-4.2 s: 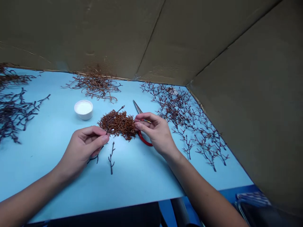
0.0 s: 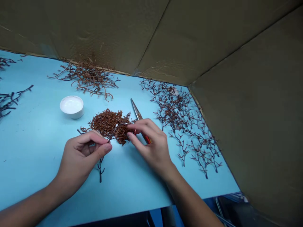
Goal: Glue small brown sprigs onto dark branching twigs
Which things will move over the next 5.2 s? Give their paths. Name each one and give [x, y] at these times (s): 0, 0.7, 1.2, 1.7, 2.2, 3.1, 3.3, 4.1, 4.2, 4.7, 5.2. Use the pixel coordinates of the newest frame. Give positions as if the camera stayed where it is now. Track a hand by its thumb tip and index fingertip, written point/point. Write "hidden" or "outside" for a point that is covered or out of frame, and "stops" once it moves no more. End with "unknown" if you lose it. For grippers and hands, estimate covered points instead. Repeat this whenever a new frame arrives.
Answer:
dark branching twig: [116, 128] [117, 129] [116, 127] [115, 127] [114, 127] [122, 135] [122, 136] stops
small brown sprig: hidden [133, 129] [133, 128] [132, 127] [132, 127] [133, 137] [131, 139] stops
right hand: [130, 132]/[127, 129] [134, 127]/[133, 129] [131, 130]/[127, 129] [129, 131]/[126, 128] [135, 127]/[132, 127] [134, 137]/[134, 135] [134, 139]/[132, 136] [134, 141]/[132, 137] [135, 140]/[132, 137] [135, 140]/[131, 136] [134, 141]/[130, 138]

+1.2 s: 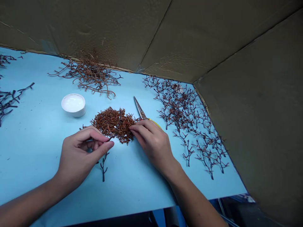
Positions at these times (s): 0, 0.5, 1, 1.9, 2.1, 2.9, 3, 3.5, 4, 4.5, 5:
dark branching twig: [117, 127] [116, 127] [116, 126] [124, 134] [124, 135] [124, 137] [125, 137] [124, 137] [124, 137] [125, 139] [126, 142]
small brown sprig: [135, 127] [135, 127] [135, 126] [136, 138] [134, 139] [134, 140] [134, 140] [134, 140] stops
left hand: [111, 141]/[107, 143] [111, 141]/[106, 143] [110, 140]/[105, 143] [114, 144]/[109, 150] [113, 144]/[109, 149] [113, 144]/[109, 150] [114, 144]/[109, 150] [114, 144]/[109, 151] [114, 145]/[109, 151] stops
right hand: [134, 129]/[129, 128] [131, 130]/[129, 127] [138, 126]/[135, 127] [137, 137]/[137, 135] [136, 139]/[134, 137] [137, 141]/[135, 138] [138, 140]/[135, 137] [137, 140]/[134, 137] [136, 141]/[132, 139] [133, 138]/[132, 138] [133, 139]/[132, 139]

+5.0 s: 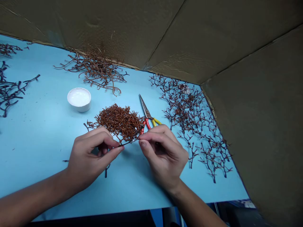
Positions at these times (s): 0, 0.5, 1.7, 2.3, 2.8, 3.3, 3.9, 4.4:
dark branching twig: [132, 140] [131, 140] [135, 152] [121, 122] [121, 123] [126, 127] [134, 145] [126, 129]
small brown sprig: [138, 138] [137, 138] [125, 155] hidden hidden hidden [133, 157] [122, 138]
left hand: [120, 144]/[115, 150] [120, 145]/[113, 151] [113, 147]/[116, 151] [114, 135]/[108, 138] [114, 136]/[108, 139] [115, 137]/[109, 143] [116, 145]/[119, 149] [115, 139]/[115, 143]
right hand: [140, 138]/[139, 138] [138, 137]/[137, 138] [132, 140]/[133, 142] [134, 140]/[132, 139] [142, 132]/[135, 131] [141, 131]/[142, 132] [143, 129]/[139, 127] [147, 127]/[145, 128]

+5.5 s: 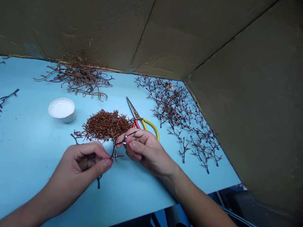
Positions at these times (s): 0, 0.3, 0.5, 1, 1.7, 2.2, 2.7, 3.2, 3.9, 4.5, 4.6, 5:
dark branching twig: [119, 143] [119, 144] [119, 145] [120, 146] [118, 150] [116, 154] [115, 155] [115, 149] [116, 149] [116, 147] [115, 147] [114, 146]
small brown sprig: [119, 156] [120, 158] [120, 158] [121, 159] [119, 163] [117, 169] [116, 169] [116, 163] [115, 162] [115, 160] [115, 159] [113, 158]
small brown sprig: [127, 144] [127, 144] [127, 145] [127, 145] [123, 148] [121, 151] [121, 152] [121, 148] [122, 147] [122, 146] [121, 146] [122, 150]
left hand: [111, 159]/[106, 166] [111, 159]/[106, 167] [111, 158]/[106, 167] [112, 159]/[106, 171] [106, 164]/[108, 169] [105, 166]/[104, 175] [103, 164]/[103, 173] [106, 159]/[105, 164] [106, 157]/[111, 156] [105, 156]/[111, 156] [105, 156]/[111, 156] [104, 153]/[110, 153]
right hand: [127, 142]/[126, 143] [127, 142]/[125, 142] [126, 142]/[124, 142] [124, 144]/[126, 143] [119, 150]/[122, 146] [117, 155]/[122, 152] [117, 155]/[120, 152] [116, 150]/[121, 146] [117, 149]/[120, 147] [118, 146]/[119, 144] [121, 141]/[118, 140] [125, 142]/[122, 140]

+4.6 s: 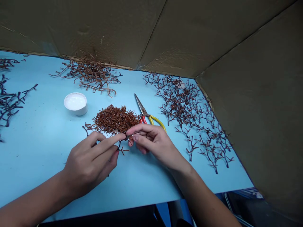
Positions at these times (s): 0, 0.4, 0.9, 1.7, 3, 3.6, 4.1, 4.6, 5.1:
dark branching twig: [125, 139] [123, 139] [129, 144] [118, 147] [118, 144] [125, 143] [127, 153] [120, 171] [116, 174]
small brown sprig: [124, 151] [123, 149] [124, 155] hidden hidden [123, 151] [131, 164] [124, 183] hidden
small brown sprig: [130, 139] [131, 143] [133, 147] hidden hidden [131, 143] [137, 151] hidden hidden
small brown sprig: hidden hidden [137, 129] [145, 123] [144, 124] [135, 136] [136, 141] [130, 156] [126, 150]
left hand: [115, 147]/[120, 148] [113, 145]/[120, 144] [114, 153]/[118, 155] [116, 150]/[113, 161] [114, 150]/[109, 160] [114, 153]/[126, 154] [112, 135]/[116, 132] [126, 161]/[131, 158] [126, 157]/[127, 162]
right hand: [131, 134]/[127, 133] [133, 137]/[130, 135] [140, 128]/[138, 130] [145, 121]/[147, 128] [146, 121]/[145, 129] [136, 136]/[136, 138] [139, 141]/[138, 143] [133, 157]/[130, 160] [128, 151]/[127, 152]

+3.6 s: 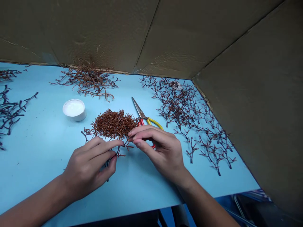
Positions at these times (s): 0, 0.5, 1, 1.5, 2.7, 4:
dark branching twig: [122, 147] [123, 157] [116, 175] [112, 179] [114, 151] [114, 149]
small brown sprig: [121, 155] [126, 168] [120, 187] hidden hidden hidden
small brown sprig: [129, 147] [132, 154] hidden hidden hidden hidden
small brown sprig: [131, 139] [132, 144] [126, 160] [122, 154] [121, 152] [117, 152]
left hand: [112, 157]/[123, 158] [108, 139]/[113, 136] [121, 165]/[127, 162] [122, 161]/[123, 166] [112, 152]/[111, 154] [112, 151]/[110, 157]
right hand: [133, 139]/[132, 142] [135, 144]/[134, 147] [128, 161]/[125, 164] [124, 155]/[123, 156] [122, 152]/[123, 160] [120, 153]/[118, 160]

